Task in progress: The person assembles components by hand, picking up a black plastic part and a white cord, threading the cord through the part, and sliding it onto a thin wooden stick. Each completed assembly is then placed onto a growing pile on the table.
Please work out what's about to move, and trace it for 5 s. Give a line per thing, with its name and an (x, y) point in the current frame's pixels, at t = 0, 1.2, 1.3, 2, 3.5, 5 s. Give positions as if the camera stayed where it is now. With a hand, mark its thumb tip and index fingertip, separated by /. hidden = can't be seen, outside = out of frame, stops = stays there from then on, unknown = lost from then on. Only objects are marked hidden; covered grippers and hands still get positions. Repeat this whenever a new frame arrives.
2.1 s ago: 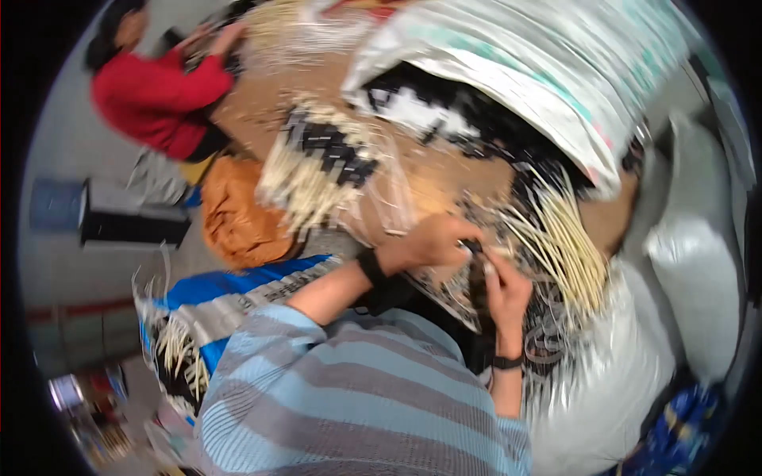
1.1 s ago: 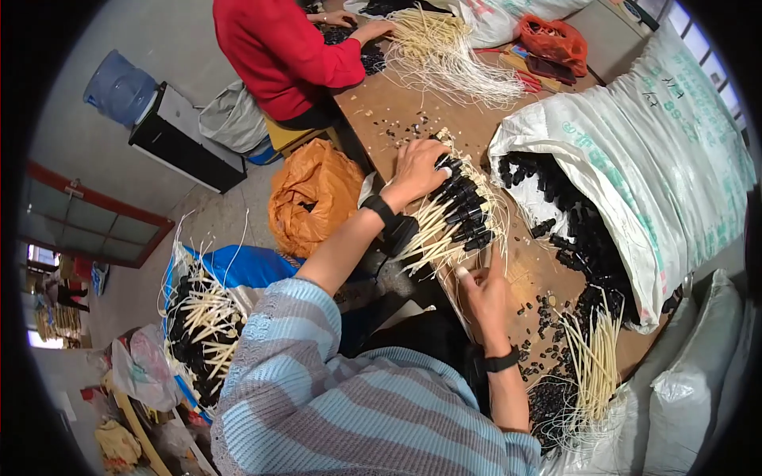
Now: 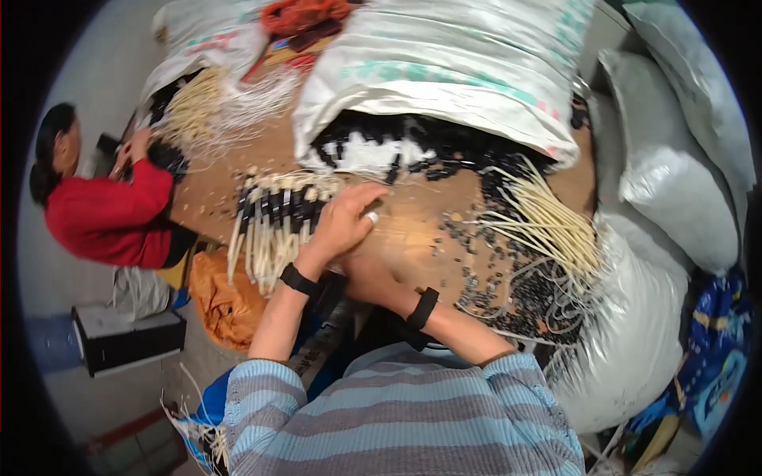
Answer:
black plastic tube part: hidden (413, 224) (412, 226) (437, 235) hidden (460, 267)
thin cream stick with white cord: hidden (484, 240) (483, 242) (475, 254) (434, 226) (400, 268)
left hand: (369, 216)/(382, 192) (412, 230)/(413, 209) (410, 232)/(411, 211) (429, 238)/(448, 230) (431, 242)/(434, 242) (447, 269)/(463, 259)
right hand: (335, 277)/(336, 262) (513, 270)/(509, 261) (511, 271)/(507, 262) (506, 279)/(502, 267) (469, 259)/(462, 231) (485, 276)/(483, 268)

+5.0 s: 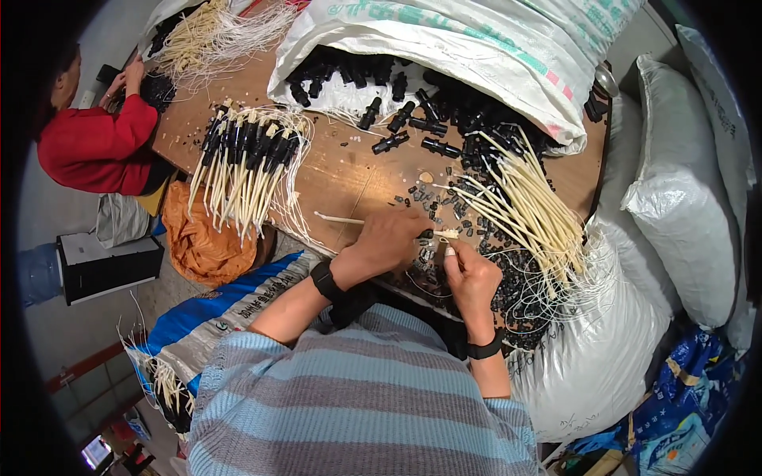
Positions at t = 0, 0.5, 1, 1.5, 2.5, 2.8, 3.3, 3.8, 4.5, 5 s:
black plastic tube part: (424, 234) (429, 245) (423, 253) (431, 251) (423, 239) (437, 249) (438, 241) (248, 129) hidden hidden
thin cream stick with white cord: (357, 221) (360, 225) (355, 229) (395, 242) (367, 208) (455, 255) (352, 211) (193, 172) hidden hidden
left hand: (409, 234)/(430, 226) (416, 243)/(433, 237) (415, 249)/(426, 247) (388, 190)/(405, 184) (416, 236)/(431, 228) (419, 246)/(443, 233) (418, 241)/(425, 230) (243, 140)/(238, 128) (392, 152)/(409, 144) (373, 145)/(392, 138)
right hand: (449, 252)/(450, 242) (441, 255)/(443, 247) (433, 259)/(432, 249) (448, 253)/(445, 247) (435, 246)/(437, 234) (463, 257)/(456, 243) (433, 248)/(436, 236) (401, 205)/(398, 195) (495, 228)/(499, 221) (513, 253)/(518, 247)

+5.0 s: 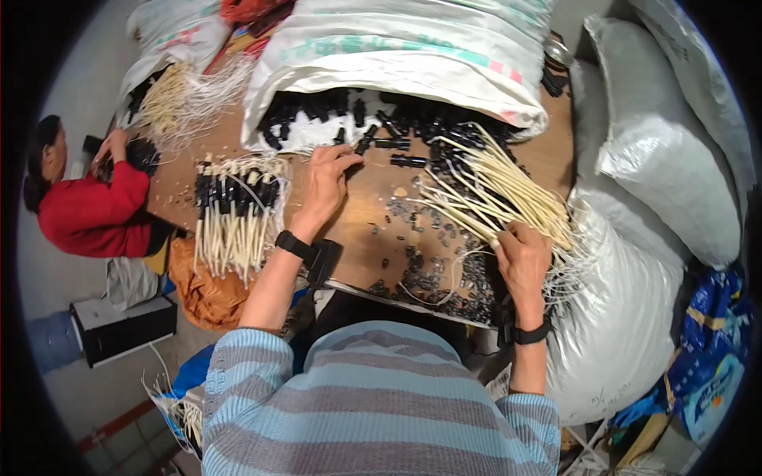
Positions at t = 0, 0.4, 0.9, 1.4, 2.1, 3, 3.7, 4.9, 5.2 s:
black plastic tube part: (352, 168) (352, 189) (399, 205) (391, 233) (387, 220) (405, 248) (388, 269) (407, 238) (413, 240)
thin cream stick with white cord: (464, 219) (588, 154) (511, 205) (429, 255) (409, 204) (333, 248) hidden (345, 251) (355, 250)
left hand: (346, 173)/(362, 162) (344, 192)/(359, 178) (388, 214)/(407, 192) (387, 228)/(404, 209) (394, 233)/(397, 230) (387, 256)/(409, 241) (378, 266)/(385, 264) (405, 242)/(412, 217) (410, 240)/(413, 231)
right hand: (500, 244)/(503, 238) (588, 239)/(589, 228) (558, 302)/(564, 283) (454, 273)/(455, 264) (428, 261)/(428, 249) (413, 256)/(410, 245) (401, 270)/(395, 259) (417, 243)/(412, 240) (434, 247)/(433, 243)

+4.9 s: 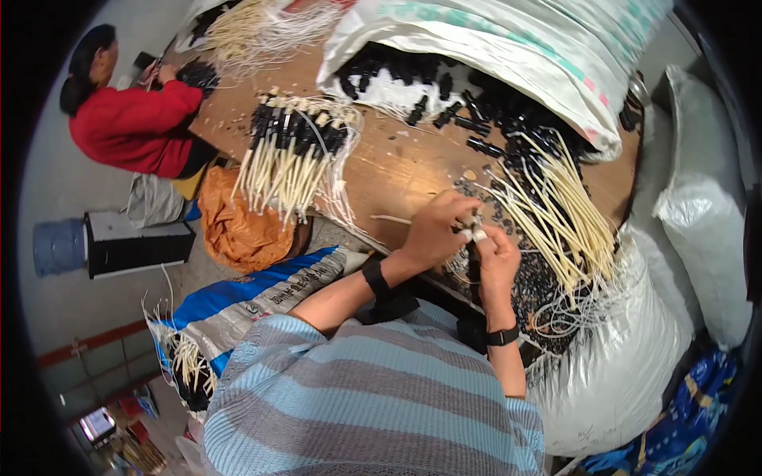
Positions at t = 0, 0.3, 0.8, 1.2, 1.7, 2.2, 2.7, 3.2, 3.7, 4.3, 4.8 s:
black plastic tube part: (466, 223) (471, 226) (450, 232) (430, 198) hidden hidden hidden hidden hidden hidden hidden
thin cream stick with white cord: (399, 220) (407, 222) (379, 223) (455, 191) hidden hidden hidden hidden hidden hidden hidden
black plastic tube part: (417, 111) (417, 111) (417, 111) (417, 111) (417, 111) (415, 128) (440, 186) (430, 185) (420, 184) (451, 211) (455, 222)
thin cream stick with white cord: hidden hidden hidden hidden hidden (517, 225) (468, 216) (497, 249) (439, 176) (477, 204) (380, 209)
left hand: (461, 226)/(476, 204) (467, 226)/(472, 217) (440, 241)/(457, 225) (414, 205)/(424, 189) (356, 137)/(362, 114) (408, 122)/(420, 116) (432, 189)/(450, 179) (460, 231)/(480, 227) (430, 200)/(434, 195) (453, 228)/(463, 215) (439, 222)/(462, 213)
right hand: (472, 231)/(467, 226) (487, 239)/(487, 235) (469, 254)/(462, 235) (464, 221)/(466, 214) (469, 232)/(473, 224) (543, 254)/(547, 251) (492, 249)/(488, 232) (506, 243)/(518, 230) (506, 254)/(509, 255) (465, 250)/(470, 240) (477, 240)/(478, 232)

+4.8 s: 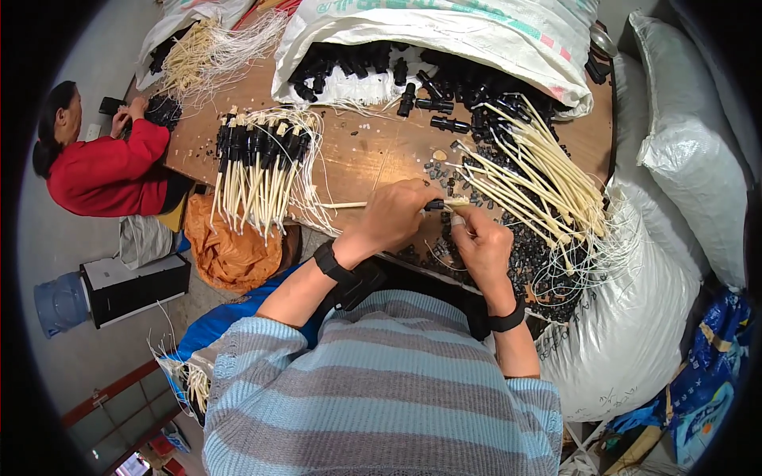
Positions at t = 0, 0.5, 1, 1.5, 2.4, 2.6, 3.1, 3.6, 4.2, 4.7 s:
black plastic tube part: (433, 205) (429, 213) (445, 227) (455, 213) (462, 221) (449, 219) (327, 150) hidden hidden hidden
thin cream stick with white cord: (355, 205) (359, 201) (411, 224) (385, 207) (382, 209) (365, 202) (347, 131) hidden hidden hidden
black plastic tube part: (450, 124) (450, 124) (450, 124) (450, 124) (450, 124) (450, 124) (450, 124) (450, 124) (403, 146) (396, 154)
thin cream stick with white cord: hidden hidden hidden hidden hidden hidden hidden hidden (474, 178) (453, 183)
left hand: (417, 208)/(439, 195) (424, 216)/(445, 203) (422, 175)/(436, 164) (453, 213)/(460, 201) (447, 223)/(465, 211) (441, 224)/(453, 213) (328, 156)/(325, 141) (365, 150)/(373, 125) (397, 153)/(400, 144) (399, 165)/(409, 144)
right hand: (458, 220)/(459, 211) (449, 222)/(448, 210) (462, 229)/(460, 221) (462, 213)/(459, 215) (492, 224)/(484, 209) (466, 232)/(467, 221) (460, 195)/(462, 189) (478, 211)/(481, 201) (513, 213)/(518, 208) (487, 222)/(489, 211)

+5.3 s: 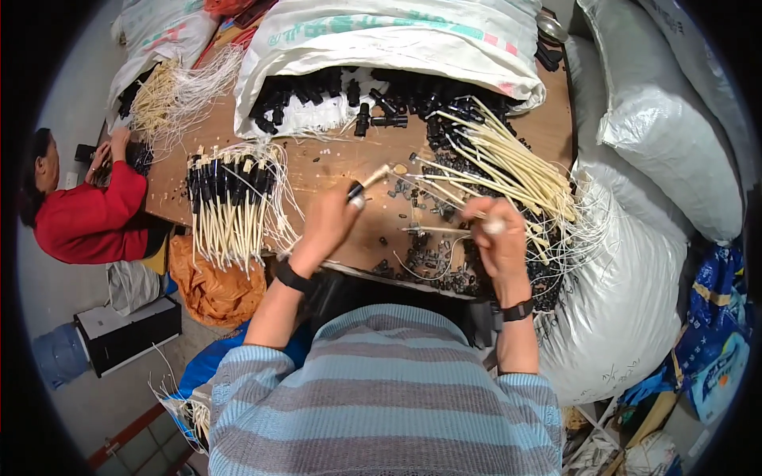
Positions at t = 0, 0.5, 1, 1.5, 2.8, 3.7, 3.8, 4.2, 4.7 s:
black plastic tube part: (355, 190) (378, 198) (390, 211) (406, 225) hidden (410, 220) (409, 219) (417, 225) (402, 223)
thin cream stick with white cord: (375, 177) (399, 175) (414, 202) (331, 228) (353, 234) (345, 223) (345, 225) (339, 234) (316, 235)
left hand: (370, 205)/(370, 199) (392, 214)/(394, 206) (378, 220)/(394, 201) (388, 233)/(407, 214) (421, 236)/(439, 227) (409, 224)/(418, 208) (409, 224)/(418, 210) (407, 235)/(426, 214) (386, 222)/(391, 212)
right hand: (463, 220)/(471, 229) (420, 237)/(421, 226) (429, 230)/(426, 218) (423, 232)/(420, 222) (431, 231)/(419, 220) (424, 221)/(422, 221) (424, 223)/(424, 220) (444, 230)/(438, 216) (417, 226)/(420, 218)

